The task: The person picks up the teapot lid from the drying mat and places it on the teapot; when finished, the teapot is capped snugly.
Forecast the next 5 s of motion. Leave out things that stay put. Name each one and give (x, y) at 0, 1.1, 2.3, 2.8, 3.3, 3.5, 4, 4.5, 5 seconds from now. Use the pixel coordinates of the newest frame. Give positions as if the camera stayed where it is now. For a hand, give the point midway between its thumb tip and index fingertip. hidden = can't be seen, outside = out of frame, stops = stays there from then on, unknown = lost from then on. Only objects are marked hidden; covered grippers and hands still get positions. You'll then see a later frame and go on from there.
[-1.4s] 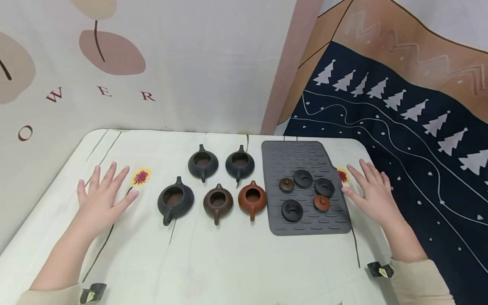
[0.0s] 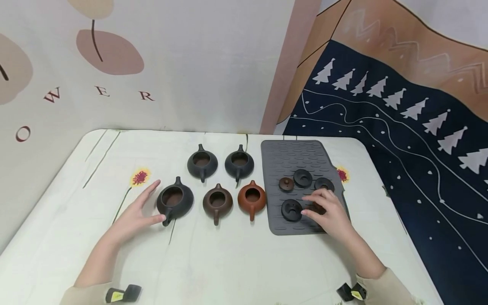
black teapot lid: (291, 210) (291, 210) (278, 202) (260, 200) (235, 197) (225, 197) (204, 194) (188, 194) (174, 195)
right hand: (296, 208) (286, 211) (272, 203) (254, 201) (230, 198) (220, 197) (198, 194) (180, 193) (166, 192)

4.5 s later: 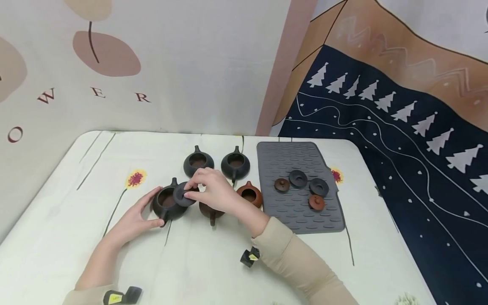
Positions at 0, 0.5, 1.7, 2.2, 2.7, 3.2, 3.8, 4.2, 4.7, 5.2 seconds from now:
black teapot lid: (185, 194) (170, 195) stops
right hand: (177, 193) (163, 193) (157, 194) (158, 195) (163, 197) (178, 198) (210, 201) (231, 200) (255, 195) (273, 186)

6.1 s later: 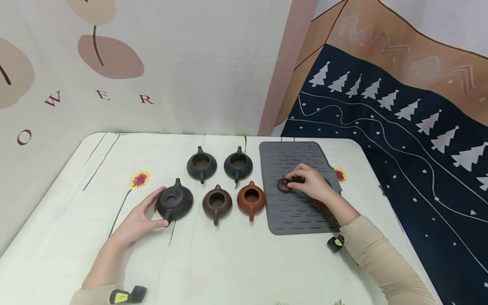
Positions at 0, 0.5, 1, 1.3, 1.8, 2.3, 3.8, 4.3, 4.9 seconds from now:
brown teapot lid: (284, 185) (285, 185) (286, 185) (286, 185) (284, 184) (279, 186) (229, 198) (219, 199) (216, 199)
left hand: (160, 205) (161, 201) (174, 203) (186, 204) (203, 204) (209, 205) stops
right hand: (280, 183) (279, 183) (281, 184) (281, 184) (279, 184) (274, 186) (225, 199) (214, 198) (210, 197)

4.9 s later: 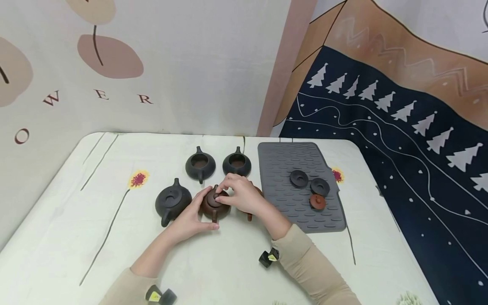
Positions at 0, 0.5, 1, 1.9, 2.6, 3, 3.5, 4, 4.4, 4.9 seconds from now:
right hand: (209, 197) (208, 198) (208, 198) (232, 195) (268, 198) (288, 201) (306, 201) (312, 201) stops

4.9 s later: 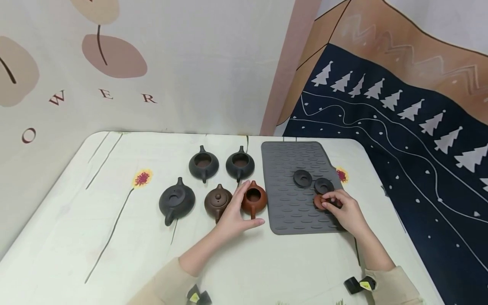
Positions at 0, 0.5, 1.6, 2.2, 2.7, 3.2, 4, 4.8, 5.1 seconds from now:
red clay teapot lid: (321, 202) (321, 202) (305, 200) (285, 195) (272, 192) (261, 193) (255, 194) stops
right hand: (317, 202) (317, 201) (299, 202) (279, 197) (266, 193) (256, 193) (249, 193) stops

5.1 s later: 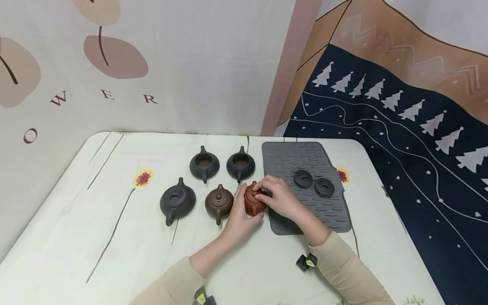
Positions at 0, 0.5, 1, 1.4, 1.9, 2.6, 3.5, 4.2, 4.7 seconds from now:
black teapot lid: (324, 188) (324, 188) (324, 188) (324, 188) (324, 188) (325, 187) (324, 188) (316, 182) (299, 175)
left hand: (247, 198) (248, 199) (245, 194) (228, 188) (208, 178) (192, 165) (189, 161) (191, 165) unknown
right hand: (248, 194) (262, 190) (295, 187) (315, 184) (320, 186) (319, 186) (320, 186) (310, 181) (293, 174)

